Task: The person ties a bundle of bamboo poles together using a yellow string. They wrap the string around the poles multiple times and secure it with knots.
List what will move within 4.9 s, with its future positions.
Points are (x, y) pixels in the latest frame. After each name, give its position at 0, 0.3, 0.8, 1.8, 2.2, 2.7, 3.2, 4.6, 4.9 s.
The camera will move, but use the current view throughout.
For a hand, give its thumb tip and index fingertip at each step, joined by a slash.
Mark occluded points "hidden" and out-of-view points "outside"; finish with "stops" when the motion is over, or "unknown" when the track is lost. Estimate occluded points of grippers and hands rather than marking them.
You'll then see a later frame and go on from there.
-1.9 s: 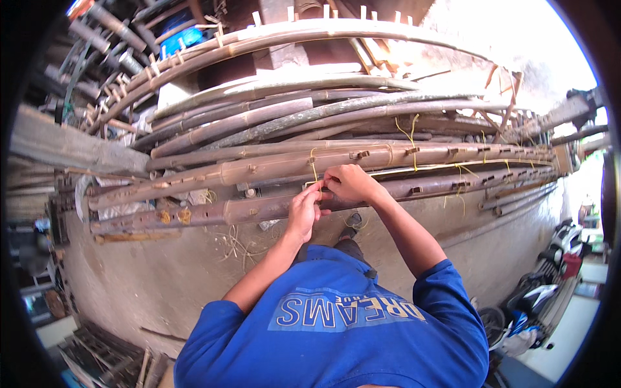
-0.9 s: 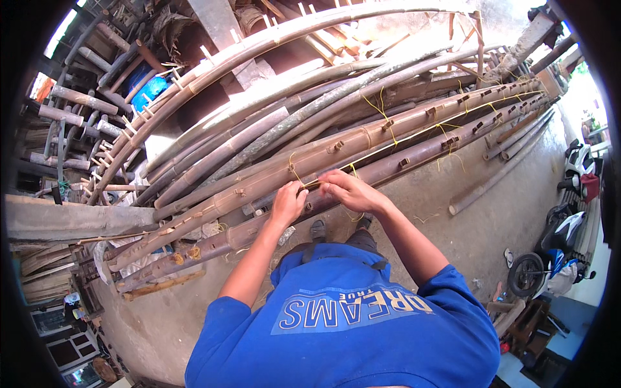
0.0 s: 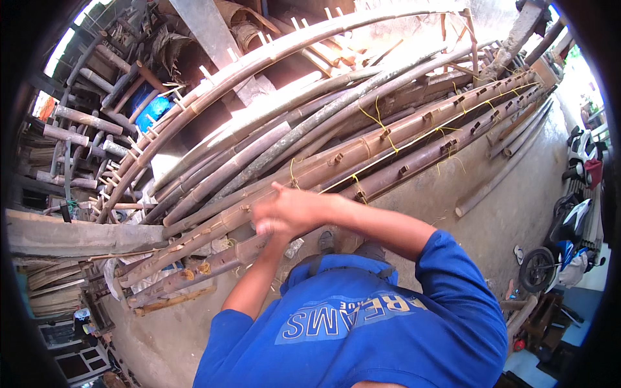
yellow string: (293, 182) (280, 198) (285, 211) (305, 201) (299, 198) (291, 198) (295, 191) (307, 198) (300, 197)
left hand: (304, 203)/(306, 201) (309, 196)/(311, 198) (306, 200)/(306, 198) (307, 211)/(302, 198) (256, 174)/(271, 176) (244, 166)/(243, 175) (309, 197)/(309, 194) (289, 198)/(291, 195) (258, 154)/(257, 167)
right hand: (261, 215)/(254, 211) (307, 169)/(303, 161) (292, 155)/(306, 161) (307, 198)/(310, 196) (319, 202)/(321, 205) (322, 215)/(336, 219) (323, 165)/(329, 157) (322, 211)/(326, 210) (326, 219)/(329, 225)

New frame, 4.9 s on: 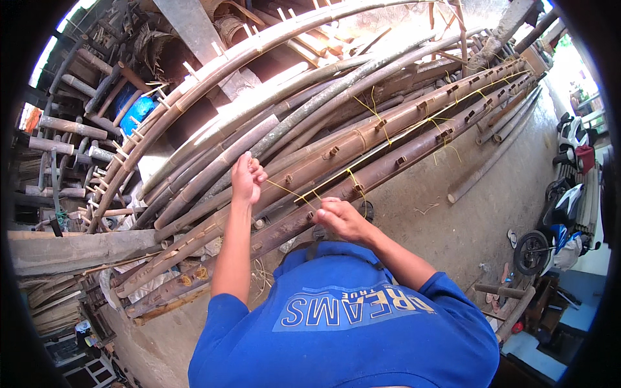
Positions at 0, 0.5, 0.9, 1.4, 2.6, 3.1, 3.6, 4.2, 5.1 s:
yellow string: (294, 194) (320, 179) (294, 181) (308, 169) (285, 198) (290, 190) (292, 182) (298, 193) (290, 197)
left hand: (247, 152)/(247, 166) (308, 186)/(313, 198) (262, 162)/(276, 167) (286, 185)/(294, 185) (273, 193)/(278, 195) (272, 164)/(280, 172) (299, 199)/(296, 199) (297, 196)/(298, 195) (279, 193)/(286, 194)
right hand: (322, 215)/(326, 221) (342, 146)/(328, 148) (307, 191)/(304, 185) (311, 162)/(312, 160) (298, 199)/(303, 196) (297, 198)/(302, 195) (303, 189)/(307, 185) (304, 195)/(303, 194) (303, 199)/(304, 196)

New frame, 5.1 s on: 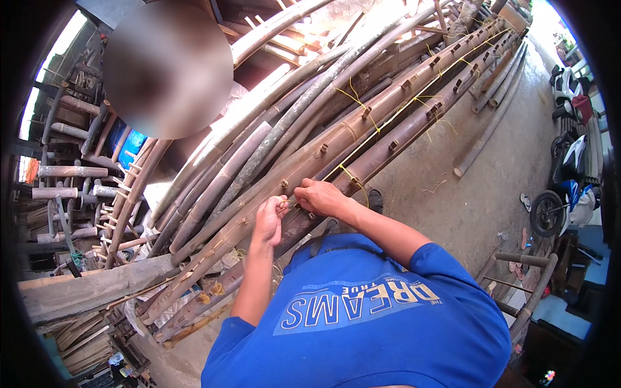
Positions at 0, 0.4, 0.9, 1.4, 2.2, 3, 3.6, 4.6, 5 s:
bundle of bamboo slats: (406, 105) (406, 105) (406, 105) (406, 105) (439, 75) (436, 84) (458, 60) (431, 122) (432, 114)
yellow string: (291, 202) (296, 202) (295, 194) (302, 207) stops
left hand: (278, 200)/(285, 200) (283, 190)/(284, 199) (297, 183)/(300, 191) (414, 70)/(414, 74) (455, 74)/(448, 67) (443, 79)/(439, 78) (464, 38)/(459, 27) (495, 67)/(488, 67) (504, 81)/(496, 82)
right hand: (302, 202)/(303, 199) (300, 203)/(303, 200) (298, 207)/(293, 198) (412, 167)/(403, 161) (495, 85)/(491, 84) (482, 50)/(480, 48) (503, 22)/(499, 16) (456, 80)/(451, 74) (464, 68)/(459, 62)

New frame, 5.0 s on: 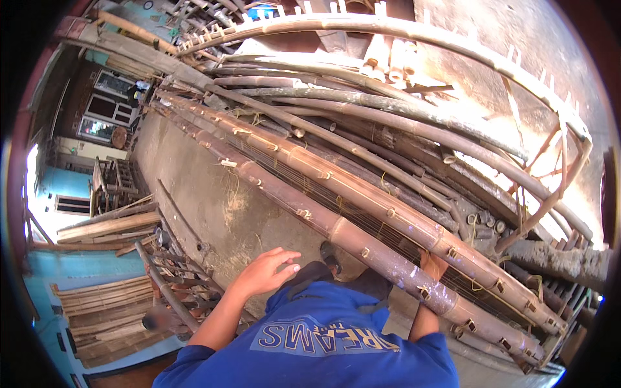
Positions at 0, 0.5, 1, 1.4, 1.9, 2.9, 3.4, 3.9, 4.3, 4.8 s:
bundle of bamboo slats: (364, 221) (367, 223) (434, 194) stops
left hand: (296, 269)/(299, 255) (254, 268)/(257, 256) (217, 263)/(219, 254) (242, 256)/(244, 254) (228, 249)/(233, 251) (181, 214)/(185, 216) (166, 185)/(168, 187) (186, 145)/(189, 146) (218, 177)/(221, 177) (262, 211)/(270, 208)
right hand: (423, 249)/(435, 239) (408, 278)/(418, 268) (323, 244)/(328, 242) (322, 198)/(327, 200) (235, 175)/(241, 174) (205, 159)/(210, 159) (196, 152)/(200, 153) (213, 235)/(215, 237) (224, 253)/(224, 253) (250, 281)/(253, 279)

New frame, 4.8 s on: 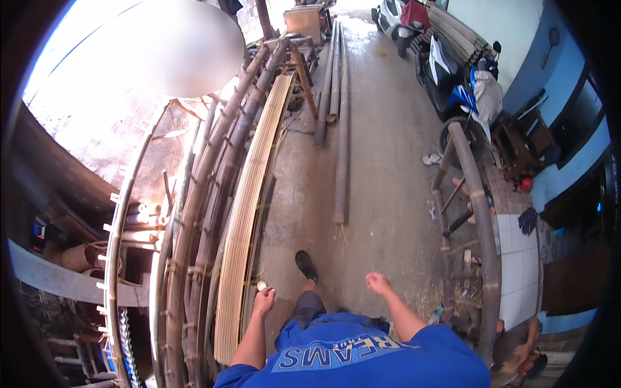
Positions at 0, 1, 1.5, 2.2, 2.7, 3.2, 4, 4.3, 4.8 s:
yellow string: (243, 346) (243, 346) (243, 346) (243, 346) (243, 346) (243, 346) (243, 346) (243, 346) (254, 359)
knife: hidden (302, 127) (302, 127) (303, 131) (350, 115) (308, 145) (255, 297) (243, 320) (240, 342)
left hand: (275, 289)/(273, 287) (312, 142)/(306, 148) (323, 146)/(311, 148) (315, 135)/(305, 138) (320, 151)/(319, 159) (335, 210)/(339, 213) (282, 323)/(285, 331) (244, 362)/(241, 370) (253, 366)/(254, 368)
right hand: (369, 278)/(367, 278) (360, 148)/(362, 151) (325, 127)/(327, 126) (308, 139)/(311, 137) (352, 119)/(357, 125) (317, 142)/(317, 141) (263, 278)/(259, 279) (254, 303)/(251, 302) (253, 331)/(249, 327)

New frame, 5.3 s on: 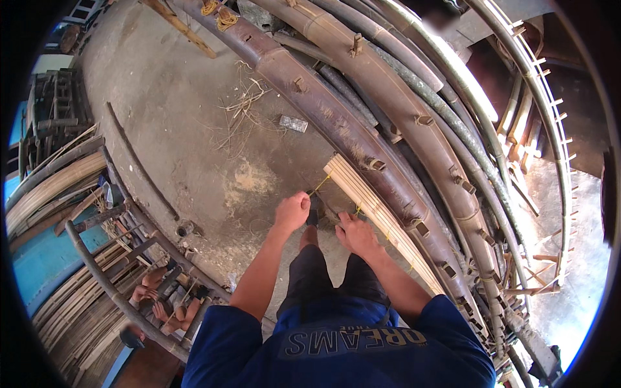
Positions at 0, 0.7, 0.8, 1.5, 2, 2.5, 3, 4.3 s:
knife: (331, 214) (388, 250) (390, 250) (347, 236) (378, 274) (420, 296) (422, 292) (379, 292)
left hand: (307, 201)/(307, 199) (364, 195)/(367, 195) (365, 195)/(369, 195) (343, 230)/(342, 230) (400, 231)/(405, 224) (375, 213)/(373, 209) (375, 220)/(371, 218) (389, 261)/(389, 263)
right hand: (338, 229)/(343, 216) (378, 267)/(382, 260) (380, 267)/(384, 260) (345, 248)/(348, 240) (373, 289)/(379, 285) (410, 305)/(408, 300) (407, 302)/(407, 291) (367, 295)/(371, 290)

